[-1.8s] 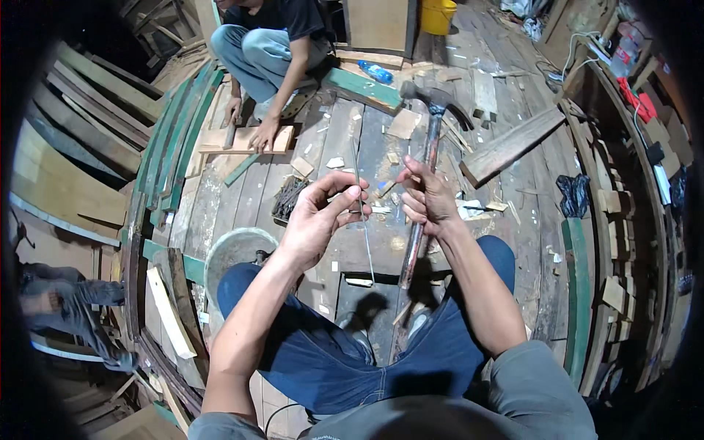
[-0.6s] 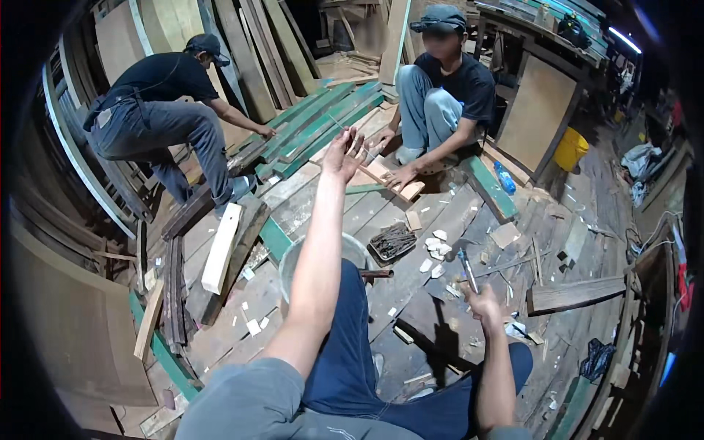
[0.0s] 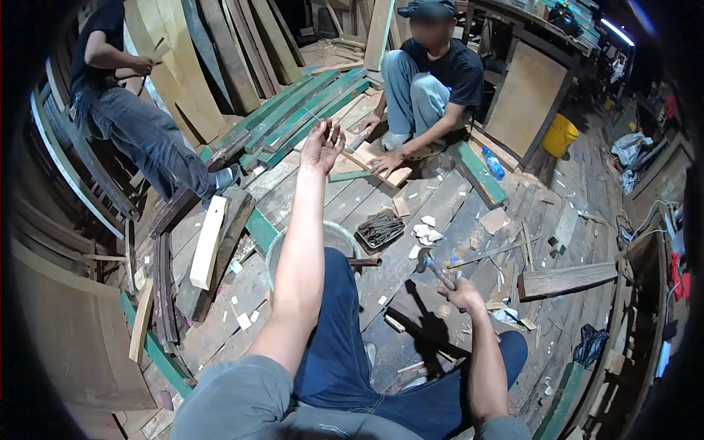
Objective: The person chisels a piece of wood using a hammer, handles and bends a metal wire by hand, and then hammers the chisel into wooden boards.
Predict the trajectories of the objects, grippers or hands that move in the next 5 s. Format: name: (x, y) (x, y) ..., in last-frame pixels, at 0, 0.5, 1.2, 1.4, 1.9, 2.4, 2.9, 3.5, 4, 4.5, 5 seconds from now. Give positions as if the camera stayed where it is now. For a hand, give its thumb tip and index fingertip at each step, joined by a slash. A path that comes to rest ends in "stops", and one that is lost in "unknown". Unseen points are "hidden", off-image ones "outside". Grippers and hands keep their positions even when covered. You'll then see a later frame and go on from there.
claw hammer with metal handle: (448, 283) (448, 294) (441, 300) (439, 301) (440, 301) (434, 304) (438, 307) (433, 312) hidden hidden hidden
thin metal wire: (323, 124) (333, 140) (335, 148) (340, 142) (338, 139) (344, 140) (378, 131) (516, 250) (527, 256) (526, 254) (519, 248)
left hand: (323, 123)/(323, 122) (325, 126)/(323, 126) (328, 129)/(324, 126) (332, 131)/(328, 129) (335, 129)/(332, 126) (340, 124)/(337, 122) (373, 118)/(374, 113) (521, 239)/(526, 239) (528, 246)/(534, 246) (529, 242)/(535, 242) (524, 229)/(530, 232)
right hand: (439, 291)/(455, 297) (432, 299)/(451, 303) (426, 302)/(437, 309) (429, 307)/(432, 310) (436, 309)/(438, 311) (434, 318)/(440, 315) (435, 318)/(442, 315) (427, 316)/(429, 313) unknown

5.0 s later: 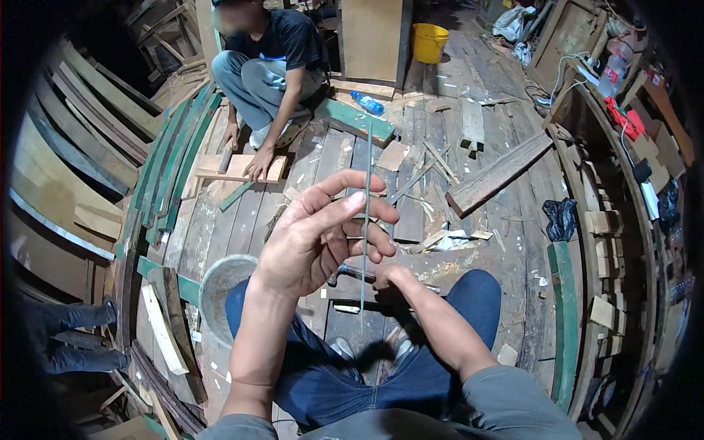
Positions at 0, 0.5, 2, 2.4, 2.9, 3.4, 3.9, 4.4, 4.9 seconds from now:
thin metal wire: (366, 214) (351, 209) (358, 193) (357, 205) (351, 207) (354, 214) (360, 216) (347, 198) (325, 187)
left hand: (356, 191)/(376, 184) (340, 182)/(359, 174) (340, 170)/(349, 164) (326, 179)/(333, 166) (316, 183)/(322, 165) (323, 195)/(332, 180) (334, 203)/(340, 187) (317, 183)/(317, 166) (273, 150)/(277, 138)

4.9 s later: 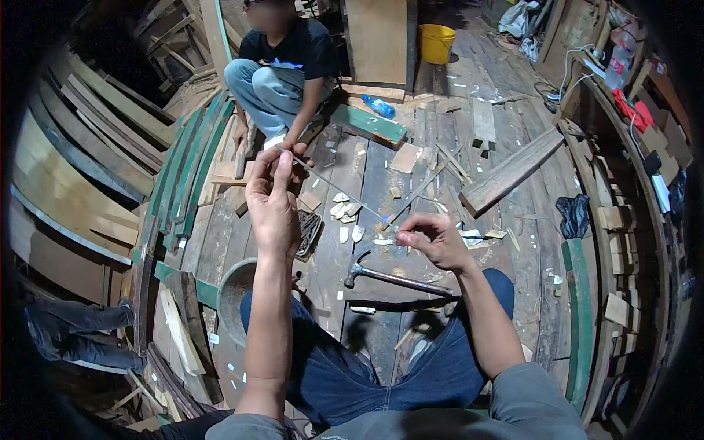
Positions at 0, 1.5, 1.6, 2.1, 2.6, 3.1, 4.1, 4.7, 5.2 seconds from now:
thin metal wire: (338, 190) (373, 207) (353, 198) (254, 157) (193, 163) (181, 172) (168, 177) (180, 163) (175, 160)
left hand: (287, 157)/(291, 145) (365, 193)/(364, 191) (372, 180)/(372, 180) (238, 155)/(241, 151) (223, 162)/(228, 159) (215, 165)/(220, 162) (200, 170)/(207, 166) (215, 165)/(219, 159) (210, 165)/(213, 162)
right hand: (403, 238)/(402, 237) (397, 224)/(398, 228) (412, 223)/(415, 228) (404, 229)/(409, 230) (407, 232)/(411, 230) (408, 235)/(413, 234) (407, 241)/(412, 238) stops

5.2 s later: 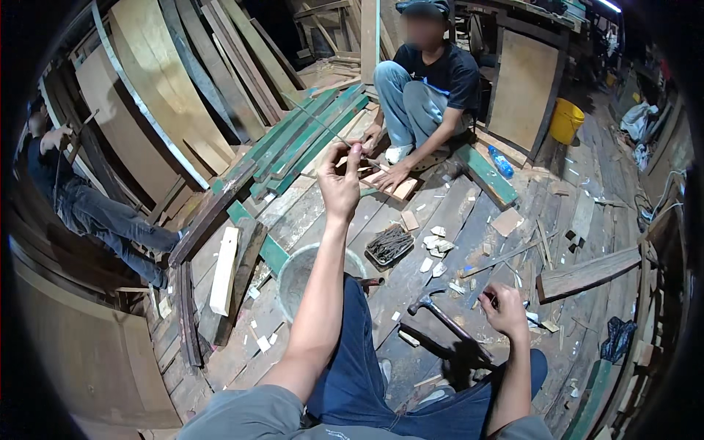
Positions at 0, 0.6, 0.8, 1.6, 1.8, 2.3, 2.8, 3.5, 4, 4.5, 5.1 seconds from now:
thin metal wire: (324, 125) (276, 139) (252, 137) (243, 138) (238, 138) (245, 139) (246, 135) (471, 207) (449, 162) (467, 298) hidden
left hand: (358, 147)/(359, 146) (316, 146)/(316, 142) (297, 146)/(297, 142) (290, 148)/(290, 143) (286, 148)/(286, 144) (288, 149)/(288, 145) (291, 149)/(291, 146) (466, 252)/(466, 250) (459, 158)/(456, 162) (475, 287)/(471, 287) (451, 251)/(451, 251)
right hand: (484, 297)/(489, 295) (484, 304)/(491, 304) (484, 302)/(489, 301) (482, 303)/(488, 303) (480, 303)/(486, 302) (481, 306)/(488, 302) (479, 307)/(486, 304) (472, 300)/(474, 298) (467, 289)/(468, 288) (465, 312)/(464, 308) (447, 297)/(453, 293)

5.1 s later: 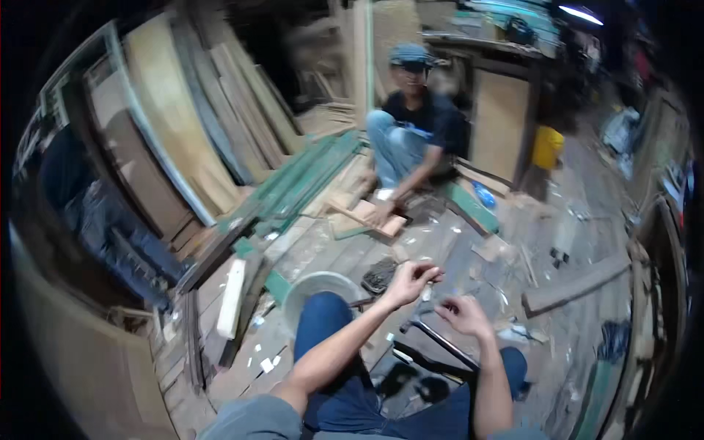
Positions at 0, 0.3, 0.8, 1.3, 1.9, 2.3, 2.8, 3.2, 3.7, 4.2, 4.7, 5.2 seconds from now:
thin metal wire: hidden hidden hidden hidden (228, 303) (247, 314) hidden hidden hidden hidden hidden hidden
left hand: (437, 270)/(439, 271) (190, 268)/(196, 262) (131, 301)/(136, 294) (134, 319)/(137, 313) (239, 314)/(244, 313) (259, 329)/(262, 327) (148, 302)/(150, 295) (140, 311)/(142, 303) (222, 251)/(227, 243) (441, 298)/(436, 283) (418, 347)/(416, 336) (439, 349)/(437, 337)
right hand: (437, 310)/(443, 308) (424, 311)/(430, 306) (436, 299)/(443, 297) (446, 303)/(453, 301) (457, 315)/(465, 314) (467, 313)/(474, 312) (448, 300)/(453, 294) (451, 296)/(457, 293) (448, 302)/(454, 302) (452, 311)/(458, 309) (433, 342)/(434, 338) (446, 339)/(448, 336)

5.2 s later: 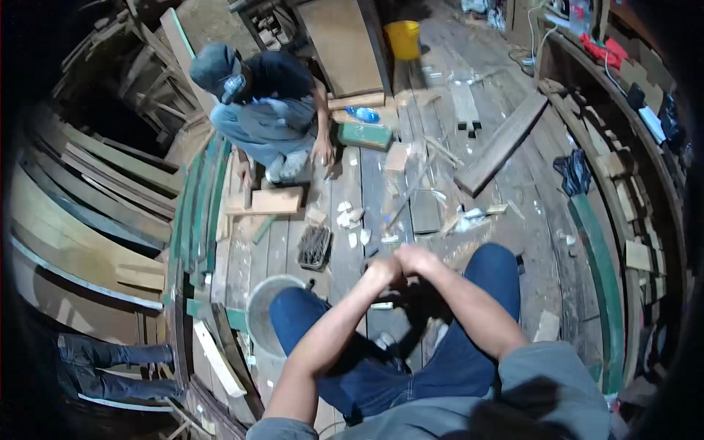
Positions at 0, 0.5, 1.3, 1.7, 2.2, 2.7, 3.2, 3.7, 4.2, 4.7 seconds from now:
left hand: (403, 283)/(393, 273) (397, 285)/(393, 278) (398, 273)/(396, 266) (405, 267)/(404, 262) (405, 269)/(404, 261) (401, 267)/(399, 259) (409, 278)/(406, 269) (404, 275)/(404, 266) (413, 269)/(411, 267) (388, 267)/(384, 266)
right hand: (401, 271)/(402, 266) (413, 280)/(413, 276) (414, 274)/(413, 269) (420, 268)/(423, 262) (419, 271)/(421, 266) (416, 272)/(417, 267) (423, 276)/(423, 270) (420, 274)/(418, 269) (424, 272)/(424, 266) (401, 274)/(401, 269)

